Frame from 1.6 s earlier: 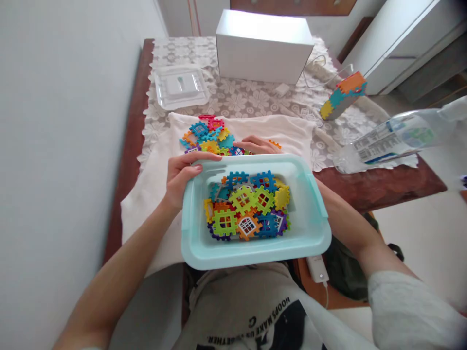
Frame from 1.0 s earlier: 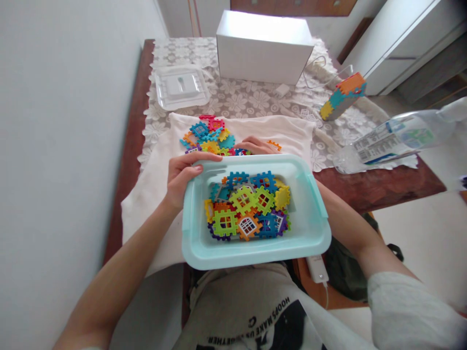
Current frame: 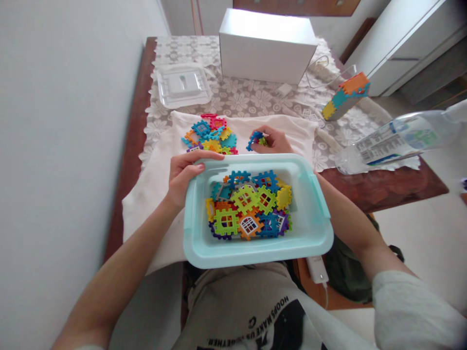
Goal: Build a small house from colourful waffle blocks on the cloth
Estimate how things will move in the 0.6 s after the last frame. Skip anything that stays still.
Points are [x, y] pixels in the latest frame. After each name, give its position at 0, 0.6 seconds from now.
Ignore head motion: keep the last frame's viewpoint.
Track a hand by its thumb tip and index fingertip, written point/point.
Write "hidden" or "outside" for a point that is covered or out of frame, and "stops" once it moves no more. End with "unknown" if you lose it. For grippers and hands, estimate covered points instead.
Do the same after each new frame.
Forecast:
bunch of blue, red and green waffle blocks: [257, 141] [292, 125]
right hand: [249, 147]/[251, 140] [282, 119]/[288, 112]

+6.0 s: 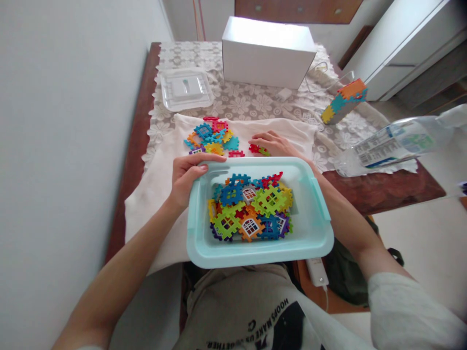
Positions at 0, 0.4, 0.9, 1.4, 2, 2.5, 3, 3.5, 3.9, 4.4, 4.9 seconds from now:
red and green waffle blocks: [259, 150] [259, 148] [272, 142] [278, 207] [278, 207] [278, 207] [278, 207] [278, 207] [278, 207] [278, 207] hidden
red and turquoise waffle blocks: [233, 148] [233, 148] [233, 148] [233, 148] [238, 150] [237, 150] [243, 149] [242, 153] [247, 153] [287, 142] [278, 188]
left hand: [210, 167]/[224, 162] [209, 166]/[223, 162] [210, 166]/[223, 162] [209, 164]/[223, 161] [209, 165]/[223, 163] [209, 164]/[223, 162] [209, 165]/[224, 162] [209, 164]/[223, 163] [208, 166]/[223, 162] [209, 165]/[222, 162] [202, 156]/[213, 141]
right hand: [251, 155]/[246, 149] [252, 153]/[250, 145] [255, 141]/[265, 146] [351, 119]/[289, 145] [239, 164]/[238, 164] [242, 155]/[239, 155] [242, 158]/[237, 140] [243, 161]/[234, 152] [242, 162]/[239, 154] [283, 130]/[264, 128] [246, 149]/[242, 147]

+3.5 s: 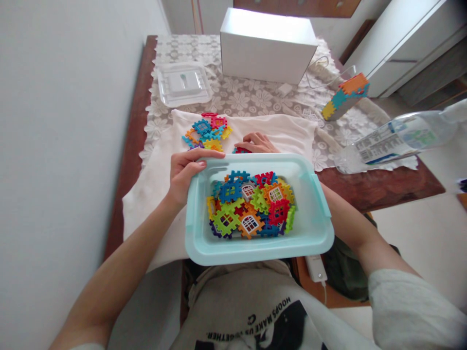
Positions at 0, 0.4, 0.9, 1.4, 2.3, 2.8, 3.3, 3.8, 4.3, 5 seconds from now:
red and turquoise waffle blocks: [242, 150] [246, 150] [287, 138] [275, 184] stops
bunch of red and blue waffle blocks: hidden hidden hidden [210, 115] [210, 115] [212, 114] [231, 122] [240, 128] [254, 121] hidden
bunch of red and blue waffle blocks: hidden hidden hidden hidden hidden hidden hidden hidden [239, 133] [248, 148]
left hand: [207, 161]/[222, 160] [207, 163]/[222, 158] [207, 161]/[221, 159] [200, 152]/[211, 137] [225, 142]/[212, 121] [219, 125]/[215, 120] [216, 127]/[213, 116] [225, 138]/[226, 131] [227, 142]/[228, 138] [215, 140]/[224, 130]
right hand: [242, 158]/[233, 149] [241, 159]/[238, 151] [284, 125]/[264, 124] [245, 146]/[241, 144] [216, 125]/[213, 121] [211, 117]/[206, 110] [227, 123]/[224, 118] [235, 132]/[235, 128] [259, 128]/[239, 102] [245, 147]/[241, 142]

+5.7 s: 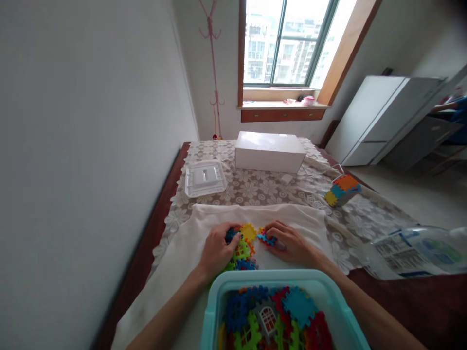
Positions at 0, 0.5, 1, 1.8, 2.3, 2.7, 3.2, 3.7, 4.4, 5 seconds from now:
bunch of red and blue waffle blocks: [268, 238] [270, 232] [283, 225] hidden hidden hidden hidden hidden hidden hidden
yellow waffle block: [248, 232] [248, 232] [248, 232] [271, 233] [269, 234] [267, 235] [265, 236] [259, 236] [261, 238] [265, 237]
green and blue waffle blocks: [238, 244] [240, 242] [240, 239] [243, 240] [239, 236] [238, 234] [234, 234] [238, 235] [239, 236] [238, 232]
left hand: [239, 235]/[242, 228] [236, 240]/[243, 226] [236, 233]/[242, 227] [246, 242]/[246, 231] [238, 234]/[241, 224] [239, 239]/[243, 229] [237, 227]/[237, 230] [239, 232]/[238, 228] stops
right hand: [266, 247]/[267, 244] [270, 239]/[268, 237] [294, 231]/[290, 222] [266, 237]/[265, 225] unknown

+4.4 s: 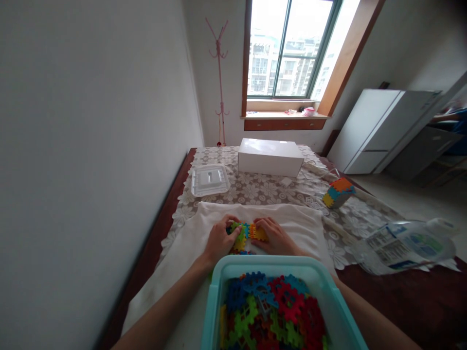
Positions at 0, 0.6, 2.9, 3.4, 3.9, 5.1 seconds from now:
yellow waffle block: [260, 233] [264, 230] hidden [270, 230] stops
orange window waffle block: [254, 231] [258, 227] hidden [266, 229] stops
left hand: [241, 227]/[239, 224] [241, 224]/[239, 221] [246, 244]/[244, 229] [243, 241]/[243, 230] [246, 241]/[247, 227] [248, 241]/[251, 230]

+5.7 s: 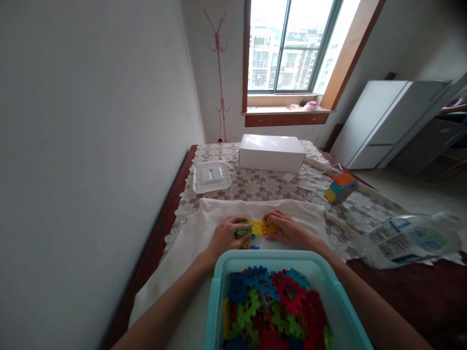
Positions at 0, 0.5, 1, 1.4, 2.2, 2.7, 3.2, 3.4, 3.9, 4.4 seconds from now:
yellow waffle block: [271, 225] [274, 216] [283, 224] [281, 226] hidden hidden [282, 222] stops
green and blue waffle blocks: [244, 230] [243, 230] [244, 230] [244, 229] [243, 227] [244, 225] [242, 224] [242, 224] stops
turquoise waffle block: hidden hidden hidden hidden [259, 240] [266, 240] [293, 221] [291, 220] [293, 221] [297, 221]
left hand: [249, 237]/[253, 226] [249, 236]/[253, 226] [248, 235]/[252, 223] [249, 236]/[253, 225] [243, 234]/[250, 220] [244, 231]/[252, 225] [243, 229]/[251, 224] [241, 228]/[247, 220] [240, 227]/[242, 215] [238, 219]/[239, 209]
right hand: [266, 236]/[265, 230] [272, 225]/[269, 218] [281, 232]/[273, 221] [279, 233]/[272, 224] [263, 245]/[262, 245] [267, 248]/[268, 246] [290, 224]/[290, 225] [295, 227]/[285, 218] [295, 229]/[283, 219] [266, 235]/[256, 223]

